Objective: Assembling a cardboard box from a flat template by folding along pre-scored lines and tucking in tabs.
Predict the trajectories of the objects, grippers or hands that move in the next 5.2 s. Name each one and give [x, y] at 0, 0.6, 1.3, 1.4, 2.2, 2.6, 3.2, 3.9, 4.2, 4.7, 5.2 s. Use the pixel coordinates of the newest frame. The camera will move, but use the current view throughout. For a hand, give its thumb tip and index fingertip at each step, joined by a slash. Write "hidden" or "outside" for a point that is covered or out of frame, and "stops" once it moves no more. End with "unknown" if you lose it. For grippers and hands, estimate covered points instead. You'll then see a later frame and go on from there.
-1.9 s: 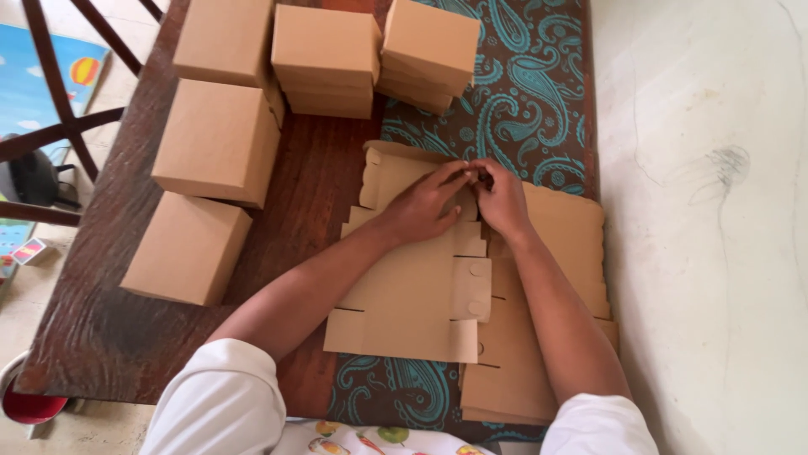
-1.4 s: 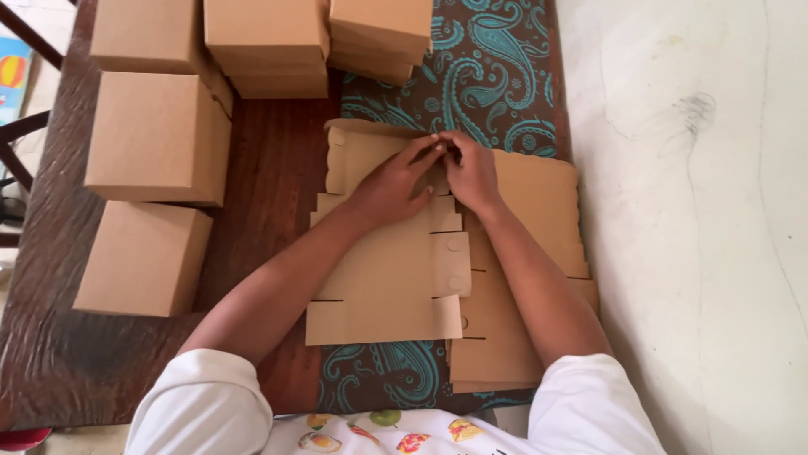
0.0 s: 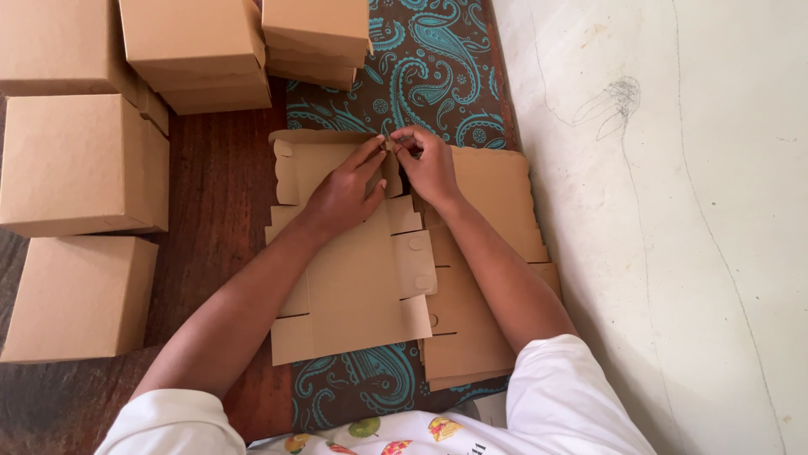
left hand: [381, 181]/[384, 154] [380, 179]/[382, 154] [380, 179]/[382, 154] [379, 179]/[381, 154] [380, 180]/[382, 152] [381, 182]/[382, 154] [295, 160]/[266, 125] [282, 143]/[283, 136] [299, 146]/[297, 140] [294, 152]/[295, 147] [285, 145]/[288, 135]
right hand: [397, 146]/[391, 136] [390, 145]/[387, 135] [388, 144]/[385, 136] [390, 142]/[385, 136] [388, 146]/[381, 133] [388, 149]/[383, 137] [395, 149]/[389, 138] [317, 218]/[294, 179] [314, 216]/[298, 183] [312, 197]/[304, 153] [316, 195]/[307, 161]

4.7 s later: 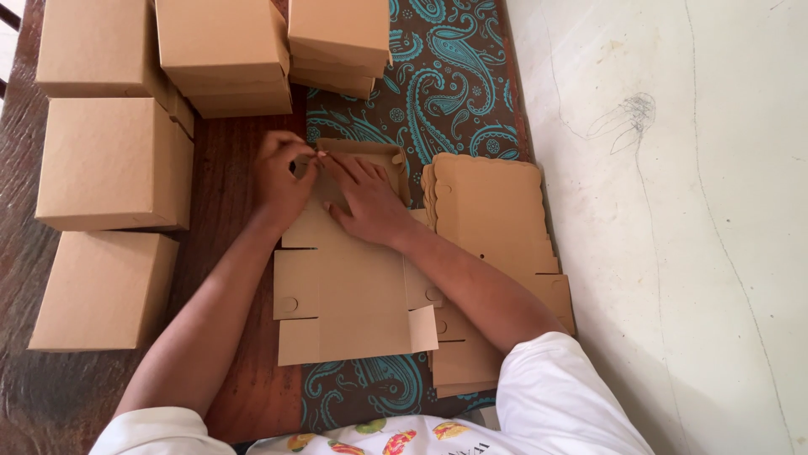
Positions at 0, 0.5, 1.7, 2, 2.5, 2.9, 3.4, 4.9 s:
brown cardboard box template: [359, 249] [359, 250] [357, 251] [357, 251] [359, 253] [356, 252] [355, 251] [345, 201]
left hand: [311, 158]/[312, 153] [303, 152]/[306, 142] [306, 153]/[306, 142] [308, 154]/[306, 143] [305, 153]/[300, 143] [306, 153]/[302, 142] [302, 154]/[305, 141] [397, 266]/[390, 213]
right hand: [327, 203]/[321, 160] [331, 201]/[324, 168] [326, 205]/[319, 170] [325, 207]/[317, 169] [324, 209]/[315, 166] [320, 206]/[311, 160] [324, 201]/[317, 159] [431, 193]/[432, 168]

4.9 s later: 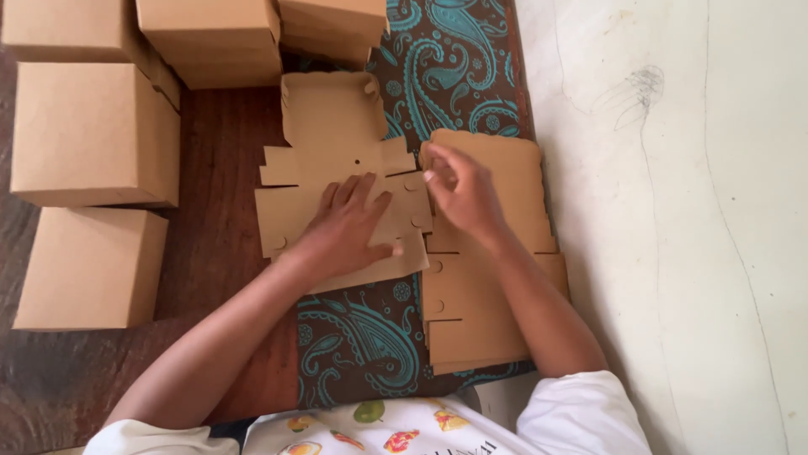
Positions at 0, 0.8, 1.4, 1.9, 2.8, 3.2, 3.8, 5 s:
left hand: [394, 247]/[387, 194] [391, 256]/[384, 204] [386, 239]/[391, 193] [385, 236]/[401, 200] [385, 240]/[399, 207] stops
right hand: [429, 173]/[431, 147] [405, 179]/[401, 164] [399, 201]/[395, 200] [407, 209]/[401, 206] [415, 189]/[414, 188] [415, 190]/[413, 175] [416, 183]/[414, 167] [410, 191]/[404, 174]

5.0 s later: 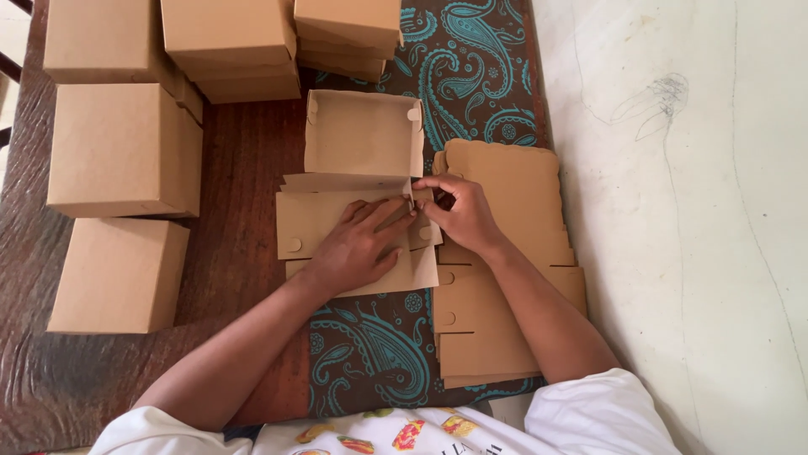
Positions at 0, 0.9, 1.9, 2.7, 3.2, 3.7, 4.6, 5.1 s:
left hand: [398, 250]/[413, 219] [399, 251]/[411, 216] [400, 255]/[408, 217] [398, 252]/[409, 213] [399, 253]/[412, 217] [401, 254]/[413, 218] [400, 250]/[410, 213] [398, 249]/[408, 199]

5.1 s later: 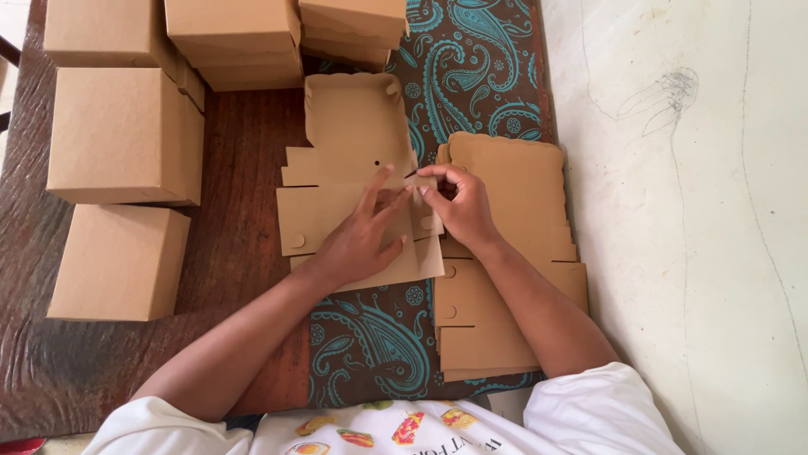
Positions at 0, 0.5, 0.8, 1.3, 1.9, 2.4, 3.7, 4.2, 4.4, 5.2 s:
right hand: [424, 188]/[419, 173] [420, 190]/[409, 157] [420, 196]/[410, 191] [420, 199]/[411, 198] [426, 191]/[420, 170] [425, 193]/[417, 175] [430, 184]/[430, 165] [430, 184]/[430, 165] [429, 183]/[430, 165] [421, 184]/[419, 166]

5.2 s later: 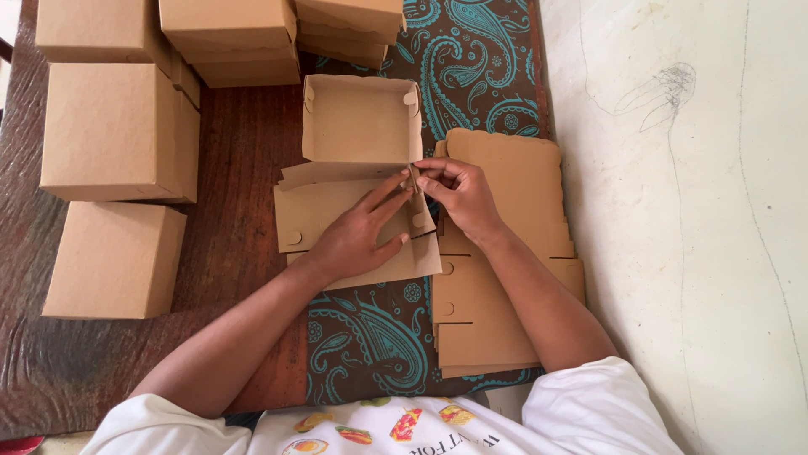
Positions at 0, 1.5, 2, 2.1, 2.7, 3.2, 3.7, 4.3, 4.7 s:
left hand: [403, 236]/[415, 189] [322, 193]/[307, 190] [324, 222]/[318, 191] [320, 214]/[313, 185] [297, 186]/[290, 171] [300, 185]/[297, 167] [305, 187]/[302, 169] stops
right hand: [418, 181]/[416, 163] [415, 186]/[428, 151] [312, 249]/[318, 192] [317, 246]/[324, 193] [329, 238]/[330, 201] [332, 232]/[325, 175] [337, 199]/[330, 193] [326, 204]/[320, 183] [324, 204]/[320, 181]

